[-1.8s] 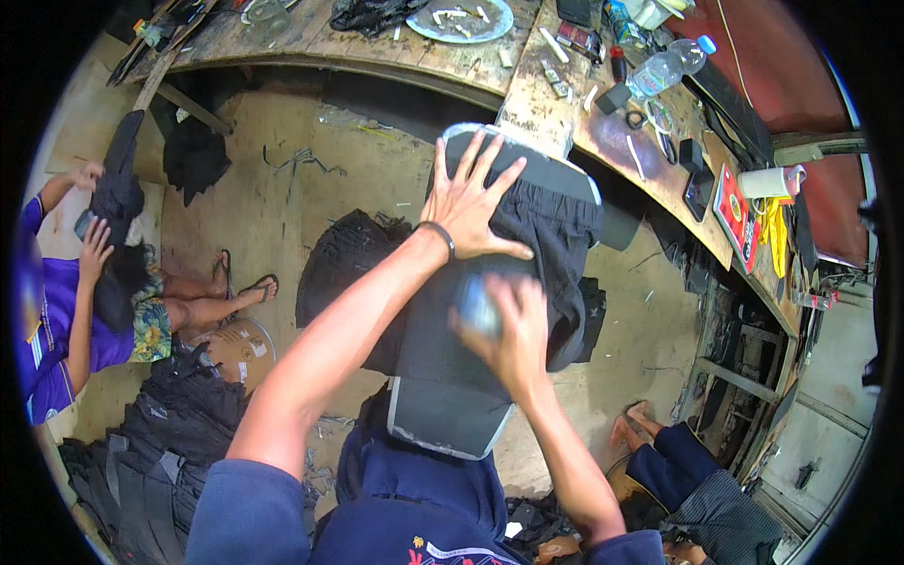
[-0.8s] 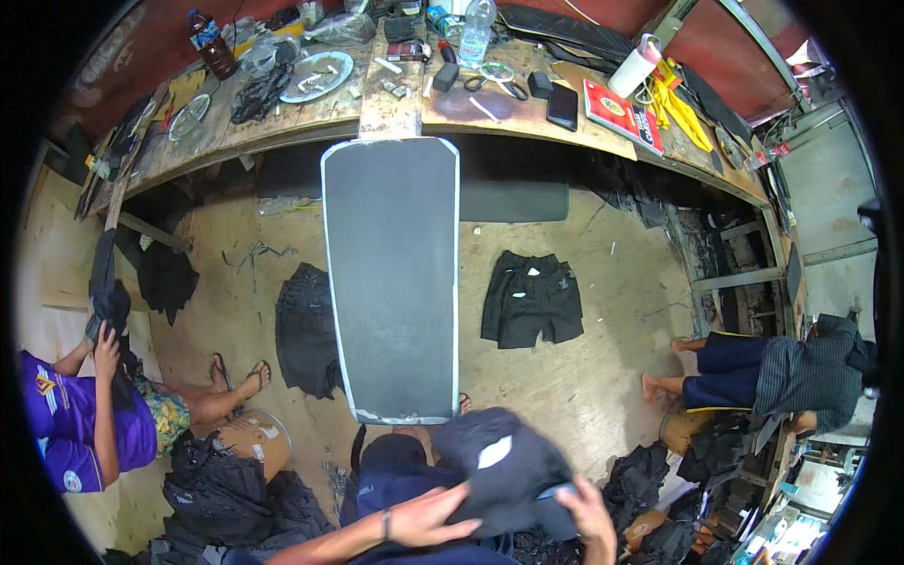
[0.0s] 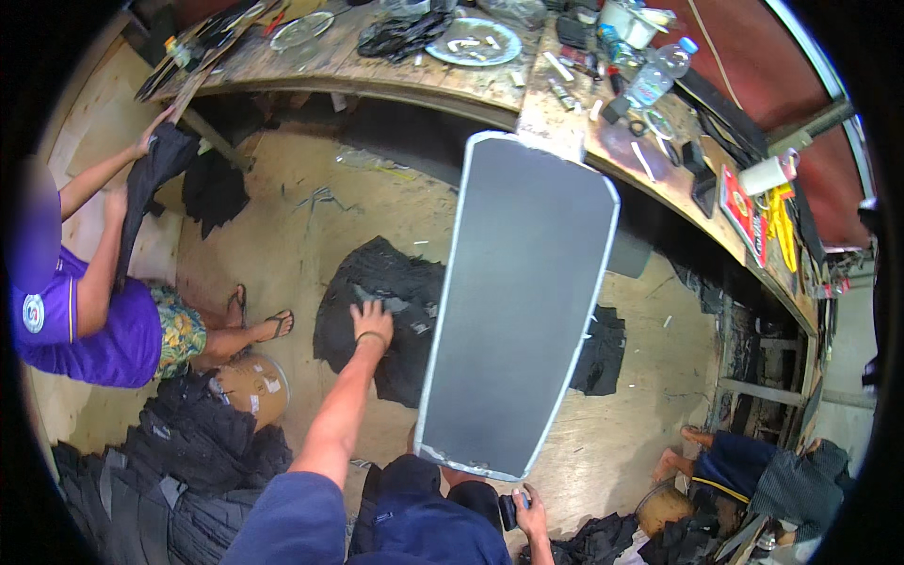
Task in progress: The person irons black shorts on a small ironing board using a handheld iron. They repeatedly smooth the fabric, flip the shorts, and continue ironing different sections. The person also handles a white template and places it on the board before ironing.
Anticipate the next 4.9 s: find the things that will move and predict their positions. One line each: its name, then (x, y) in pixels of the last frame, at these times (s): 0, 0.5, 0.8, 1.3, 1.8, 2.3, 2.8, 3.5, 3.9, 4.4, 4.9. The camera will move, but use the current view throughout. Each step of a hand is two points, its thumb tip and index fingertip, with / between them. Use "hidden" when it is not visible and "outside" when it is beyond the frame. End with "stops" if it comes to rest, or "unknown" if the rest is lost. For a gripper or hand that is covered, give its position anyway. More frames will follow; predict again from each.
blue and black handheld iron: (513, 508) (481, 509) (576, 441) (578, 382) (562, 369) (499, 372) (477, 335) (511, 364) (491, 368) (500, 409) (579, 339)
black shorts with white patterned pocket: (384, 318) (432, 478) (487, 421) (506, 310) (511, 293) (520, 276) (506, 260) (509, 264) (506, 276) (461, 416) (513, 339)
left hand: (385, 319)/(384, 308) (437, 503)/(422, 486) (486, 343)/(449, 334) (556, 320)/(566, 262) (539, 320)/(514, 294) (557, 259)/(562, 174) (569, 256)/(579, 163) (571, 253)/(574, 166) (579, 249)/(582, 162) (424, 421)/(431, 420) (526, 299)/(447, 230)
right hand: (514, 491)/(527, 485) (474, 507)/(482, 484) (563, 404)/(572, 407) (567, 328)/(563, 343) (566, 326)/(563, 332) (477, 384)/(505, 331) (474, 356)/(481, 306) (504, 372)/(525, 329) (477, 356)/(502, 310) (461, 410)/(510, 381) (542, 329)/(600, 315)

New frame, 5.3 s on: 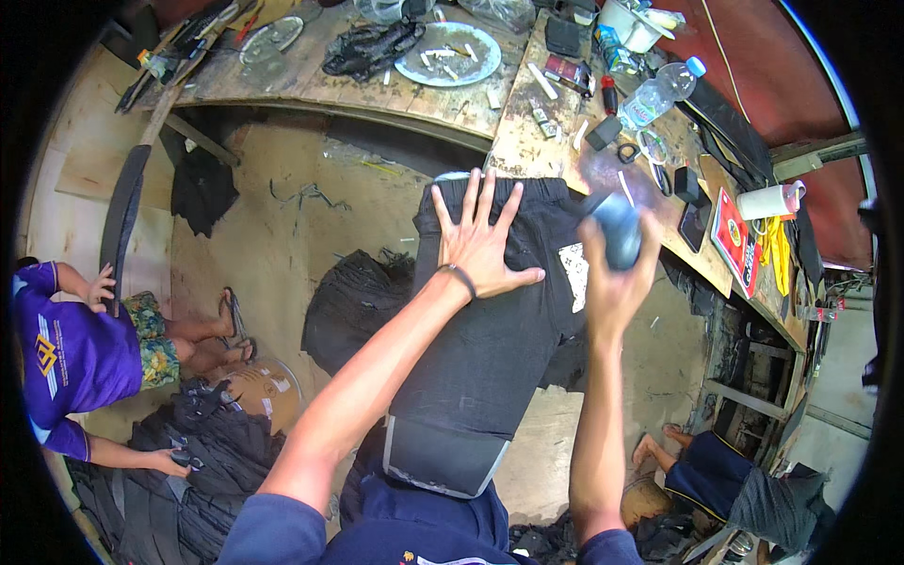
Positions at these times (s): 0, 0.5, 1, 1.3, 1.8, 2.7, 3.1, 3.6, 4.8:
blue and black handheld iron: (616, 229) (538, 324) (505, 399) (478, 405) (445, 384) (554, 391) (520, 438) (502, 496) (528, 408)
black shorts with white patterned pocket: (487, 314) (490, 299) (495, 301) (491, 306) (492, 302) (490, 308) (492, 303) (483, 353) (478, 349)
left hand: (538, 278)/(521, 185) (552, 262)/(526, 167) (558, 252)/(539, 162) (560, 249)/(540, 162) (564, 254)/(564, 175) (568, 235)/(552, 166) (414, 301)/(414, 291) (406, 394)/(385, 364) (410, 377)/(418, 358)
right hand: (582, 241)/(627, 229) (521, 336)/(546, 309) (478, 392)/(504, 365) (464, 390)/(487, 368) (437, 374)/(459, 350) (544, 359)/(557, 356) (515, 414)/(516, 410) (486, 475)/(511, 456) (520, 392)/(537, 400)

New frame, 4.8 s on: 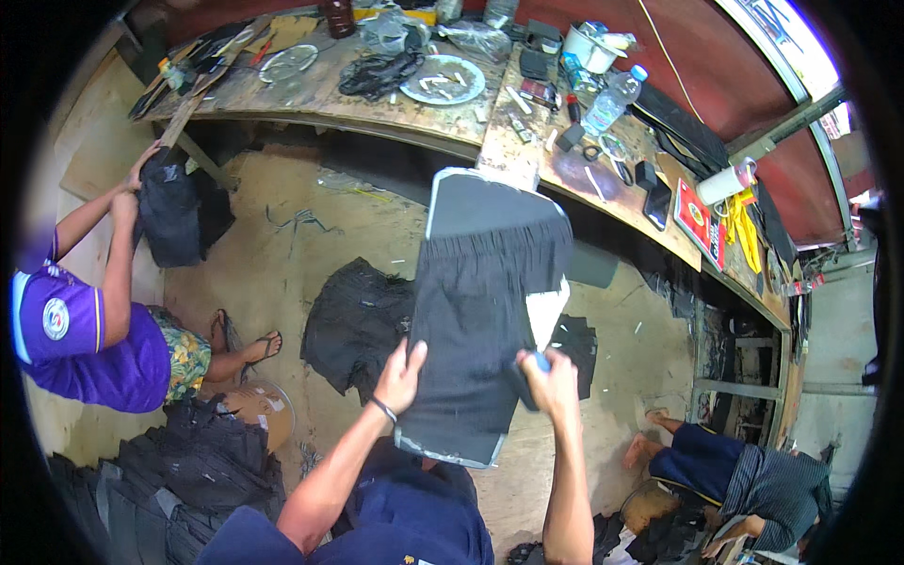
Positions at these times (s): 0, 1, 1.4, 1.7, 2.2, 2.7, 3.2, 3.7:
blue and black handheld iron: (528, 376) (454, 352) (452, 313) (461, 316) (445, 401) (555, 371) (562, 297) (511, 436)
black shorts with white patterned pocket: (477, 325) (453, 289) (448, 280) (452, 283) (459, 292) (457, 303) (458, 314) (449, 398)
left hand: (416, 355)/(421, 343) (516, 287)/(540, 233) (529, 291)/(554, 215) (533, 287)/(554, 212) (534, 281)/(552, 211) (523, 325)/(543, 268) (503, 242)/(493, 187) (396, 424)/(393, 406)
right hand: (520, 357)/(535, 370) (453, 360)/(487, 329) (438, 334)/(459, 295) (440, 358)/(456, 313) (445, 408)/(450, 359) (539, 377)/(549, 364) (560, 283)/(573, 257) (500, 440)/(513, 416)

